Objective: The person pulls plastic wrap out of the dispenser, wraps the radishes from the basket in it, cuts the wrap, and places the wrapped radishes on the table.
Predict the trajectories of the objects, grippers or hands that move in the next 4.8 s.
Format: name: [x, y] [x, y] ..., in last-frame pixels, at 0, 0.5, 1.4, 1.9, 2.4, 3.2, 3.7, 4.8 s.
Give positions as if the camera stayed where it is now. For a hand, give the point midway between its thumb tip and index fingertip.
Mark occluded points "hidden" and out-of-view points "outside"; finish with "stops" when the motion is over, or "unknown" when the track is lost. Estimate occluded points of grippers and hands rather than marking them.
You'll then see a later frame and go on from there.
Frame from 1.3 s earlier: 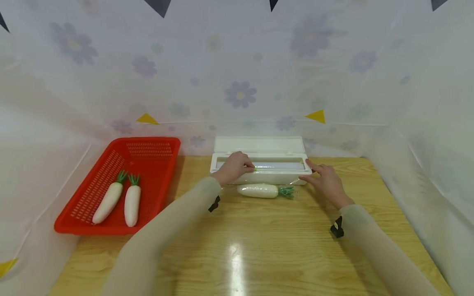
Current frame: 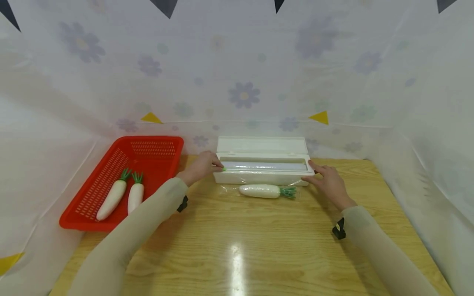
left hand: [225, 170] [220, 170] [219, 168] [222, 164] [247, 184] [255, 191] stops
right hand: [309, 170] [309, 170] [309, 168] [311, 167] [286, 184] [277, 193] [277, 194] [272, 198]

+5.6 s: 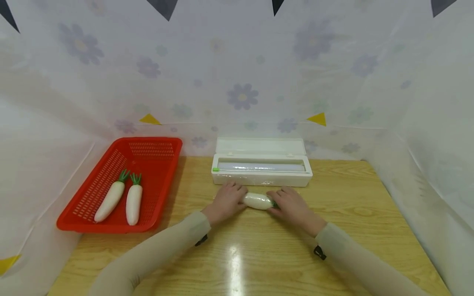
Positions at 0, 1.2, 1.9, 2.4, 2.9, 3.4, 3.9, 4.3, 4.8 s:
left hand: [249, 199] [251, 208] [249, 201] [248, 199] [247, 211] [246, 205] stops

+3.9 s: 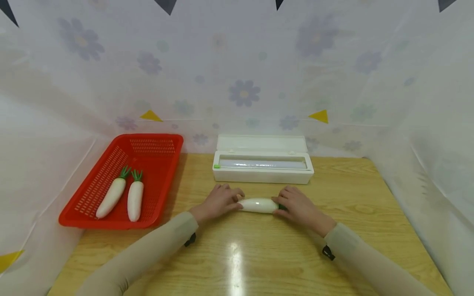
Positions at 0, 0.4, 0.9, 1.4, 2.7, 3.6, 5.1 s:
left hand: [246, 204] [246, 203] [247, 203] [247, 205] [226, 194] [243, 190] [253, 194]

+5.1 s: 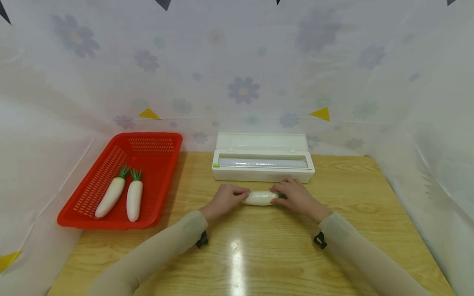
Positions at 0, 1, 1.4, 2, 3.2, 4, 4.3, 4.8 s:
left hand: [253, 193] [254, 197] [250, 197] [245, 197] [245, 195] [247, 197] [247, 196] [247, 206]
right hand: [273, 198] [273, 198] [284, 192] [292, 196] [288, 193] [286, 191] [285, 191] [288, 197]

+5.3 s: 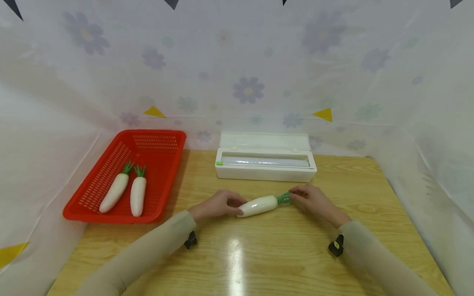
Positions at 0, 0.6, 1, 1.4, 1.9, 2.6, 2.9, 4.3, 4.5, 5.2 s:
white radish with green leaves: [263, 205] [265, 209] [269, 213] [273, 214] [274, 213] [277, 215] [290, 206] [366, 176] stops
clear plastic wrap sheet: [261, 206] [263, 210] [268, 214] [273, 215] [274, 215] [278, 216] [291, 208] [367, 177] stops
left hand: [248, 208] [249, 219] [259, 227] [269, 232] [265, 225] [241, 199] [237, 197] [232, 198] stops
right hand: [291, 195] [295, 189] [285, 212] [279, 218] [277, 219] [282, 218] [294, 209] [371, 179] stops

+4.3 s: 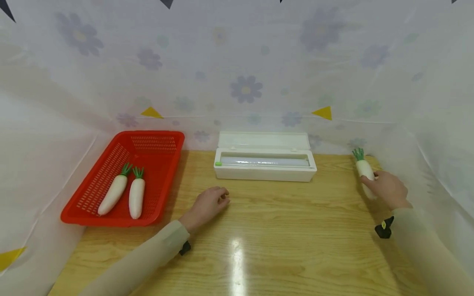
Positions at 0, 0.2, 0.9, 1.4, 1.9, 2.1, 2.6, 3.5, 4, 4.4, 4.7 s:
left hand: [231, 199] [230, 199] [231, 198] [230, 198] [230, 199] [230, 199] [232, 196] [231, 164] [229, 164] [230, 160] [232, 160]
right hand: [371, 177] [371, 178] [372, 180] [374, 179] [376, 178] [379, 177] [375, 168] [311, 163] [305, 166] stops

